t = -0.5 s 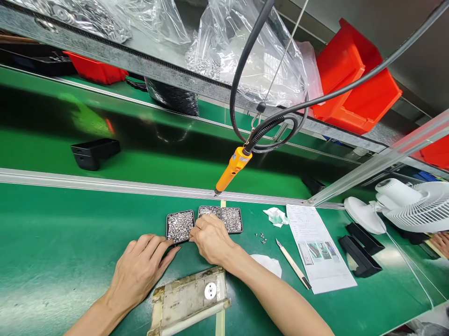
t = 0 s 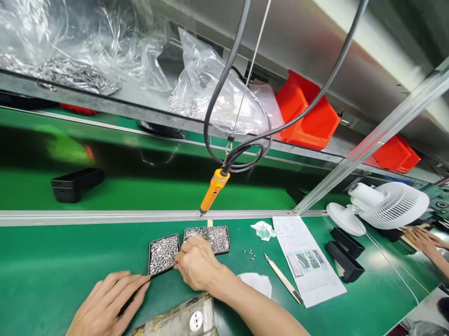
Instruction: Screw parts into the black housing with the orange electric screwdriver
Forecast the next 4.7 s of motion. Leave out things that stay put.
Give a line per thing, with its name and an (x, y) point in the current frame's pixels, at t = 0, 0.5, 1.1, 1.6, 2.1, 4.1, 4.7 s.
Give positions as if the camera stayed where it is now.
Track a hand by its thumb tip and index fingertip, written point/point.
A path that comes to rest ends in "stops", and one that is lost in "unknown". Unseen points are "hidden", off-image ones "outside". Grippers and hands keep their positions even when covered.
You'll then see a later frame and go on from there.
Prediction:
black plastic housing: (76, 184) (76, 184) (76, 184) (76, 184) (76, 184) (206, 326) (207, 300)
right hand: (172, 267)/(177, 257) (184, 258)/(187, 258) (203, 211)/(216, 187) (204, 202)/(206, 196) (206, 202)/(206, 198) outside/(220, 300) (226, 293)/(218, 266)

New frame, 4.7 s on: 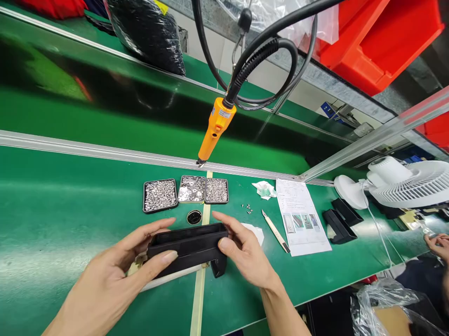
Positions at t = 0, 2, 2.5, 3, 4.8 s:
right hand: (217, 240)/(212, 215) (215, 264)/(204, 236) (215, 266)/(205, 237) (207, 282)/(214, 236) (236, 234)/(230, 227)

